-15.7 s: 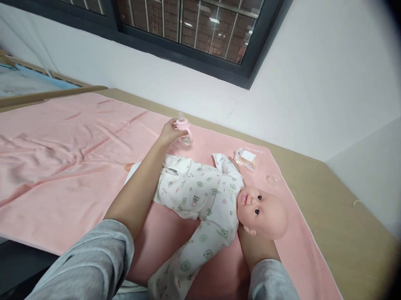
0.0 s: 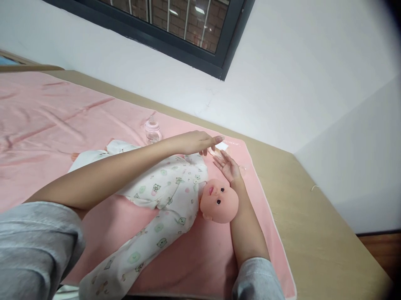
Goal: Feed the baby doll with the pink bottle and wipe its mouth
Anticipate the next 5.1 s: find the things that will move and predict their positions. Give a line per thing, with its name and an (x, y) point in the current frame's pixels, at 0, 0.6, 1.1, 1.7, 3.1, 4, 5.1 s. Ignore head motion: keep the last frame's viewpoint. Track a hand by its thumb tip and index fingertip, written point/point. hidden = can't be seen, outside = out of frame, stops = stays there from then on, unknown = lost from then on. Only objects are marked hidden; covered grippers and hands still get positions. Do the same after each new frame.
white wipe: (222, 146) (222, 150) (201, 154) (196, 155) (200, 187) (200, 186) (203, 181)
left hand: (227, 135)/(214, 152) (201, 149)/(201, 150) (203, 162)/(211, 144) (203, 172)/(205, 165) (204, 189)/(204, 191) (203, 186)/(204, 189) (203, 179)/(207, 187)
right hand: (227, 155)/(223, 151) (234, 148)/(232, 150) (217, 158)/(222, 151) (213, 155)/(214, 145) (226, 161)/(222, 158) (224, 163)/(220, 161) (223, 164)/(220, 162)

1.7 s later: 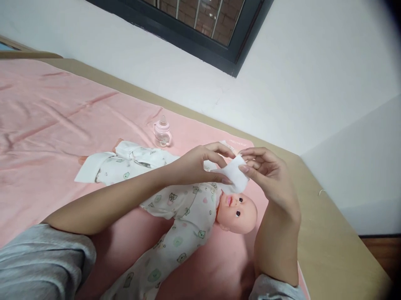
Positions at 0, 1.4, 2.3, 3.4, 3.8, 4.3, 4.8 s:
white wipe: (234, 173) (225, 200) (223, 199) (226, 193) (229, 191) (230, 197) (230, 195)
left hand: (230, 185)/(232, 178) (224, 199)/(223, 201) (222, 195)/(223, 198) (221, 187)/(225, 196) (224, 185)/(232, 191) (220, 195)/(231, 205) (223, 191)/(231, 201)
right hand: (242, 168)/(242, 155) (240, 165)/(234, 161) (236, 167)/(231, 164) stops

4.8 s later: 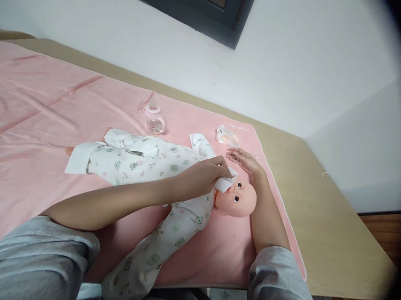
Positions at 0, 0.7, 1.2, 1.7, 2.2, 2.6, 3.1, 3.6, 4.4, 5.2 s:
white wipe: (226, 181) (222, 184) (221, 188) (221, 187) (221, 185) (222, 181) (226, 178) (226, 178) (228, 184) (223, 187)
left hand: (219, 177)/(229, 187) (213, 176)/(225, 189) (221, 185)/(224, 190) (219, 185)/(212, 189) (218, 182)/(216, 185) (220, 178)/(219, 182) (221, 177)/(225, 181) (220, 176)/(227, 181) (221, 182)/(228, 189) (219, 182)/(216, 192)

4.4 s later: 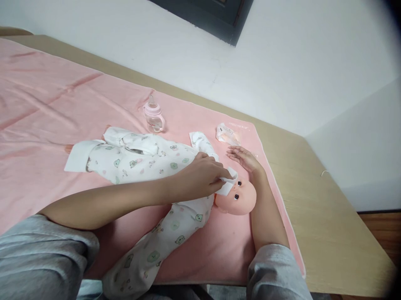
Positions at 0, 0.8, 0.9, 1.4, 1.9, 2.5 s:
left hand: (221, 180)/(228, 187) (219, 181)/(216, 190) (218, 183)/(211, 190) (219, 184)/(212, 189) (219, 180)/(218, 186) (218, 178)/(219, 184)

